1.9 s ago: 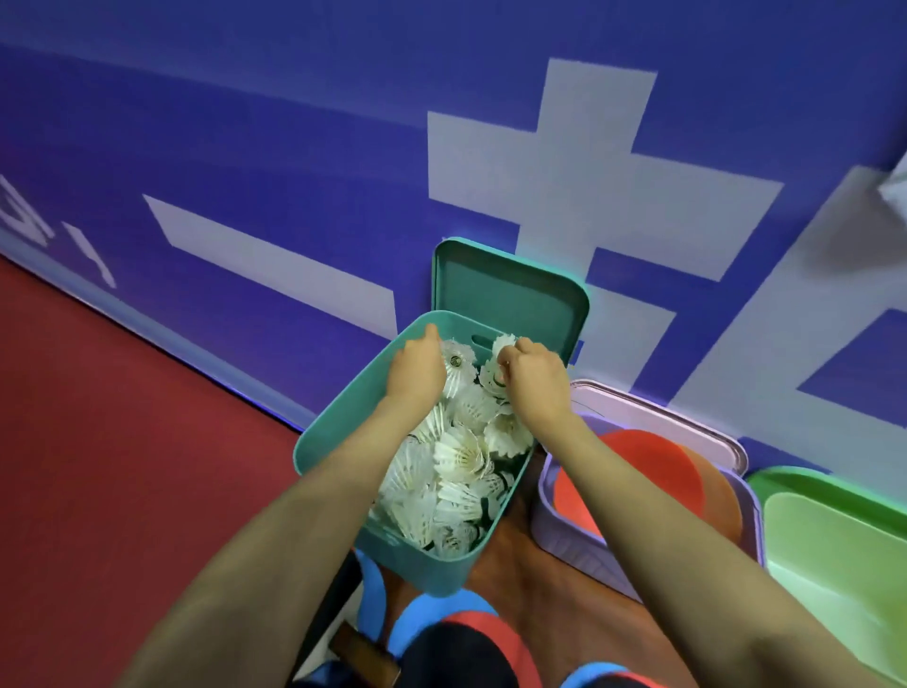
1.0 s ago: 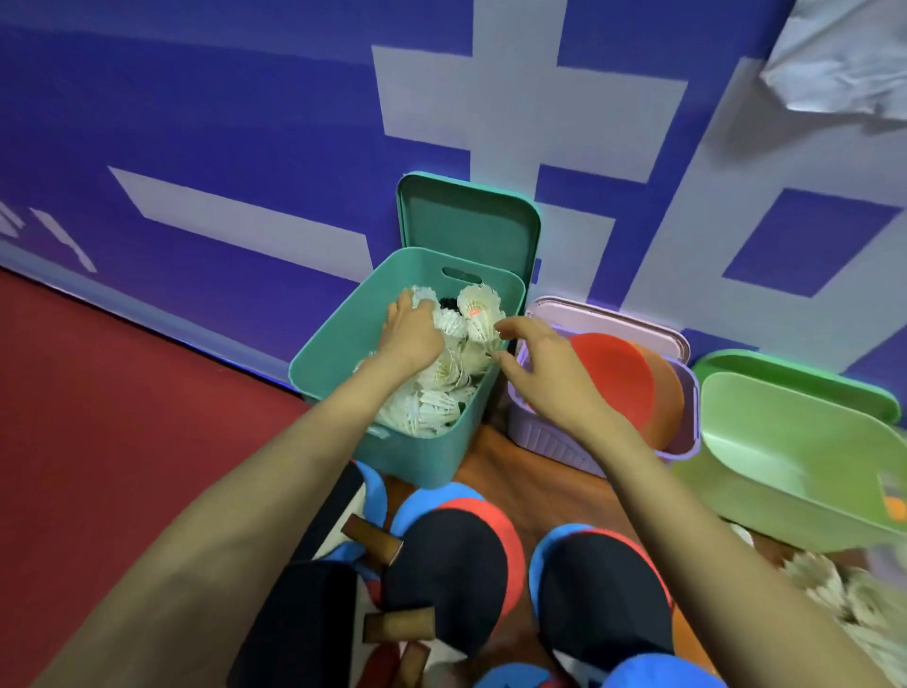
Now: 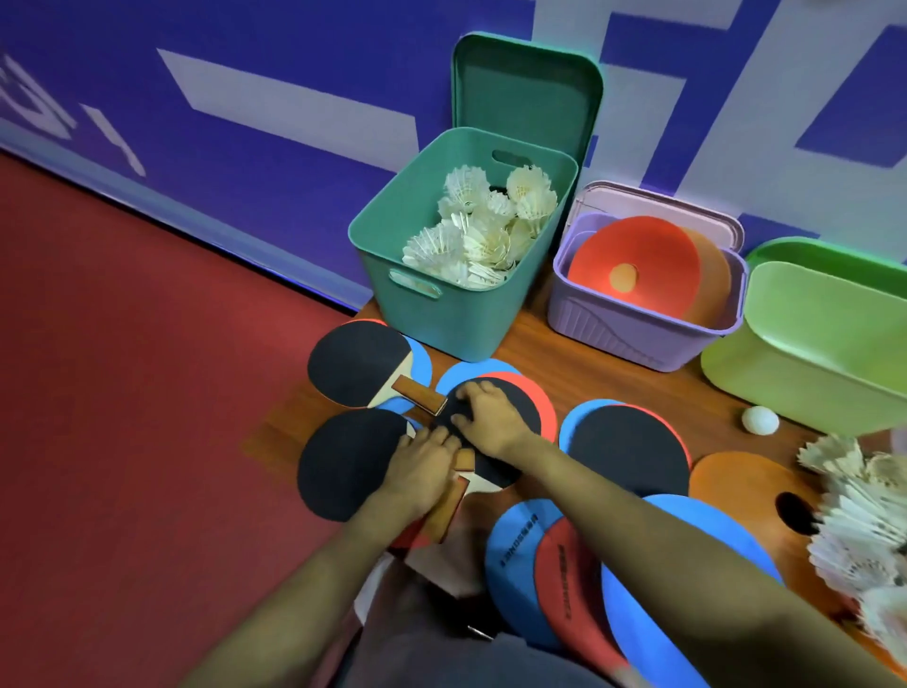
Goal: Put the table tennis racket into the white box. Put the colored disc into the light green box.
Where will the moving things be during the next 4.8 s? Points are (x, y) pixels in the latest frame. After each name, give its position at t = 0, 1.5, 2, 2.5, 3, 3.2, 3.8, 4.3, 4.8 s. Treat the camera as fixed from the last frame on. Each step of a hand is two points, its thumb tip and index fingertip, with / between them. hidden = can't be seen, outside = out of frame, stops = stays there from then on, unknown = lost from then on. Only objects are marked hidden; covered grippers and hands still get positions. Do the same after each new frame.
black table tennis racket: (363, 365) (870, 348) outside hidden outside outside outside stops
black table tennis racket: (353, 461) (735, 460) outside outside outside outside outside outside outside
left hand: (456, 461)/(459, 433) (816, 464)/(860, 461) outside outside outside outside outside outside outside
right hand: (454, 415)/(459, 396) (905, 429)/(864, 402) outside outside outside outside outside outside outside

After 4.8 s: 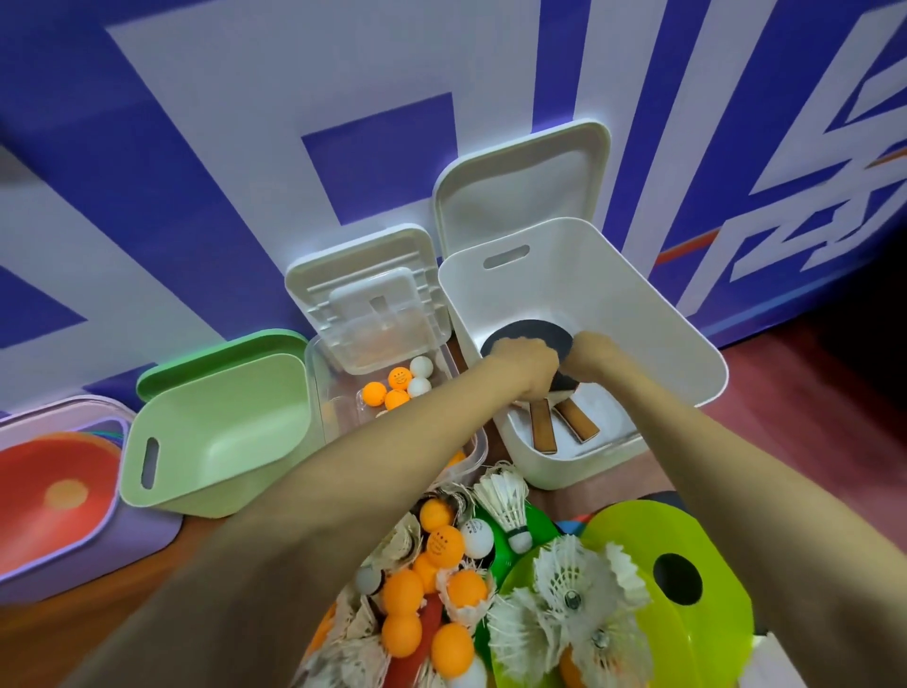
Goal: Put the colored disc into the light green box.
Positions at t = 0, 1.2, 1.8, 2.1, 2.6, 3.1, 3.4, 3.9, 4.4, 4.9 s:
left hand: (535, 379)/(536, 381) outside outside unknown
right hand: (562, 363)/(571, 365) outside outside outside outside outside outside outside outside outside

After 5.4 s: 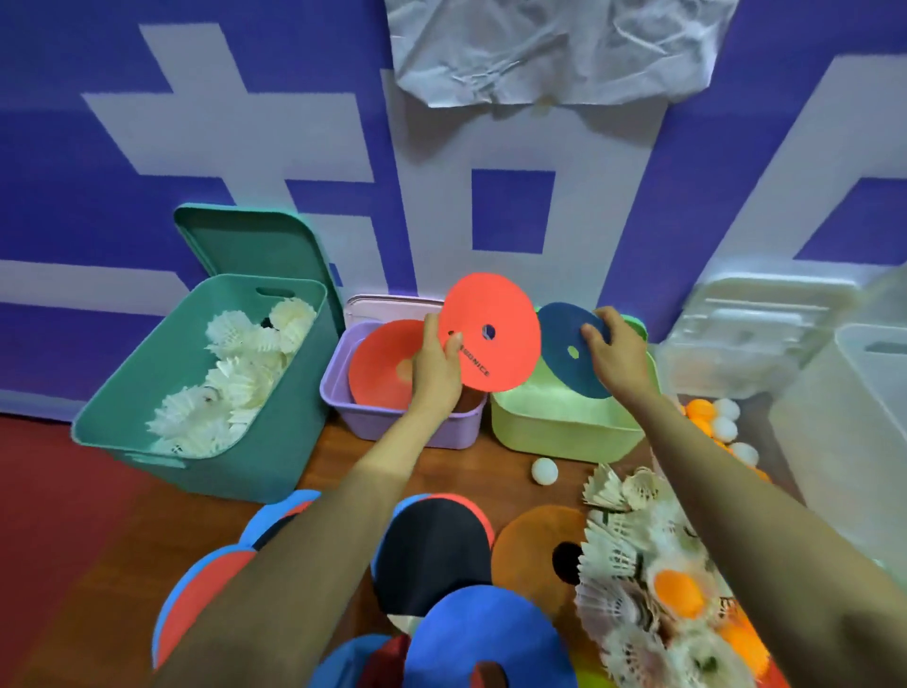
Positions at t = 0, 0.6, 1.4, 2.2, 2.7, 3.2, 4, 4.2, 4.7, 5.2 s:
small red disc: (489, 332) (549, 388) (542, 390) (522, 389) (522, 389) (522, 389) (522, 389) (522, 389) (522, 389) hidden
small blue disc: (574, 350) (600, 413) (600, 406) (608, 399) (608, 399) (608, 399) (608, 399) (608, 399) (608, 399) hidden
small red disc: (203, 599) (203, 599) (203, 599) (254, 605) (247, 595) (239, 586) (475, 412) (524, 389) (544, 344) (540, 386)
small blue disc: (181, 584) (181, 584) (181, 584) (233, 551) (225, 542) (218, 534) (476, 352) (529, 332) (600, 343) (607, 399)
left hand: (456, 335)/(450, 323) (531, 364)/(539, 345) (524, 388)/(520, 378) (204, 588)/(198, 575) unknown
right hand: (587, 327)/(586, 324) (614, 395)/(601, 360) (592, 385)/(584, 376) (280, 548)/(279, 515) (262, 574)/(273, 535) (267, 559)/(270, 524) (506, 405)/(518, 374) (551, 375)/(565, 362) (626, 308)/(615, 305) (633, 357)/(626, 347)

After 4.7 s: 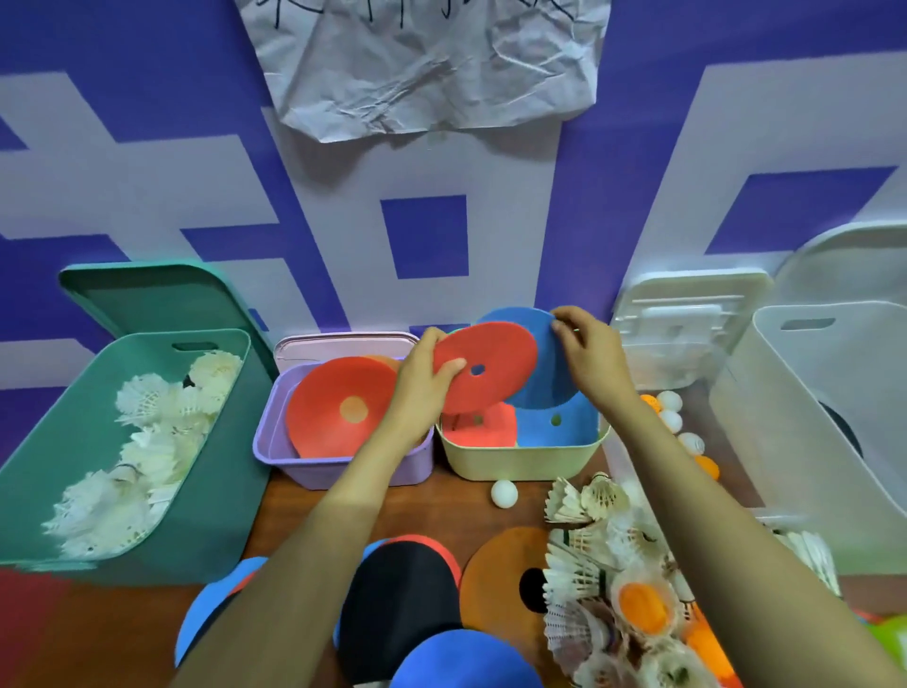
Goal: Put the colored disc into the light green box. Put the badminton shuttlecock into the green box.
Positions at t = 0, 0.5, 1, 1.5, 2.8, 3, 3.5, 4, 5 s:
small red disc: (482, 367) (489, 405) (493, 421) (479, 402) (478, 410) stops
small blue disc: (539, 357) (557, 409) (543, 418) (547, 406) (556, 408) stops
white feather shuttlecock: hidden hidden hidden hidden (651, 549) (651, 549) (651, 549) (651, 549) (635, 517)
left hand: (461, 359)/(458, 350) (475, 383)/(482, 356) (474, 386)/(484, 354) (485, 422)/(498, 398) (563, 538)/(558, 527) (571, 560)/(570, 539) (620, 606)/(625, 562) (632, 605)/(610, 515) (605, 505)/(592, 466)
right hand: (556, 322)/(545, 320) (574, 365)/(567, 355) (568, 398)/(563, 381) (549, 406)/(543, 390) (618, 597)/(619, 559) (633, 605)/(623, 570) (626, 614)/(631, 597) (651, 561)/(648, 562) (694, 500)/(726, 448)

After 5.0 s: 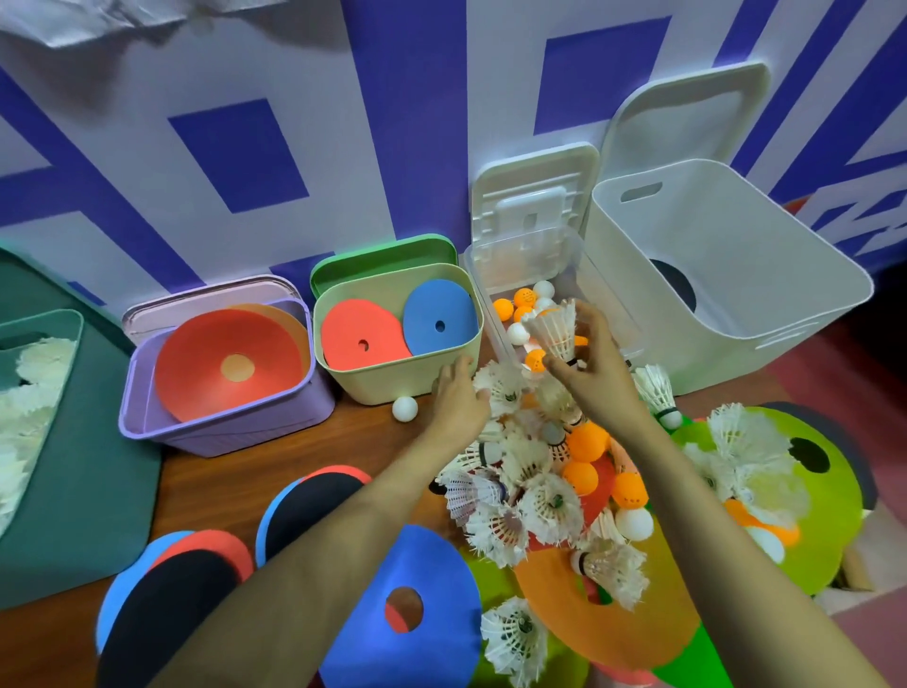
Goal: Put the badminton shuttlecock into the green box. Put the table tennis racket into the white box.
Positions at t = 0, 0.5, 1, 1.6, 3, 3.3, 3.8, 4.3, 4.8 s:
black table tennis racket: (163, 621) (163, 621) (163, 621) (163, 621) (163, 621) (163, 621) (167, 638) (157, 636) (160, 570)
white shuttlecock with black band: (558, 332) (542, 320) (472, 285) outside hidden hidden hidden hidden hidden
white feather shuttlecock: (499, 384) (477, 342) (377, 300) outside hidden hidden hidden hidden hidden
left hand: (483, 387)/(470, 357) (460, 332)/(460, 334) (355, 312)/(357, 302) outside (141, 597)/(142, 574) (185, 660)/(126, 635) (175, 665)/(93, 678) (128, 659)/(92, 669) (136, 590)/(95, 606)
right hand: (543, 356)/(562, 305) (560, 322)/(555, 310) (472, 305)/(474, 283) outside (202, 521)/(203, 497) (205, 574)/(223, 533) (198, 596)/(223, 534) (203, 580)/(230, 539) (202, 522)/(236, 502)

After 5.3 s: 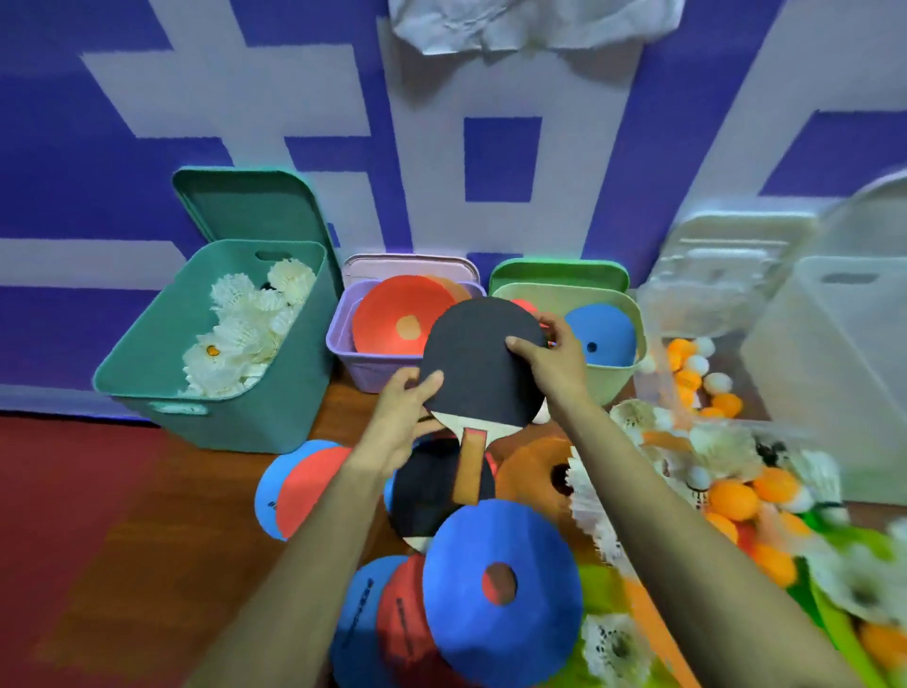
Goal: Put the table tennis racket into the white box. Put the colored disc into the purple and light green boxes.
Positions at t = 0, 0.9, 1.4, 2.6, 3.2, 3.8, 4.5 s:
black table tennis racket: (482, 369) (825, 272) outside (905, 368) hidden hidden hidden
small red disc: (312, 491) (312, 491) (312, 491) (312, 491) (317, 493) (311, 492) (463, 361)
small blue disc: (276, 479) (276, 479) (276, 479) (276, 479) (276, 479) (272, 477) (412, 319)
left hand: (443, 373)/(441, 372) (759, 299)/(744, 292) (871, 345)/(857, 354) (518, 387)/(519, 382) (319, 520)/(276, 521) (272, 497)/(283, 487) (409, 348)/(419, 336)
right hand: (512, 337)/(527, 316) (769, 331)/(821, 293) outside (551, 373)/(544, 354) (349, 483)/(367, 450) (339, 467)/(346, 461) (488, 324)/(503, 322)

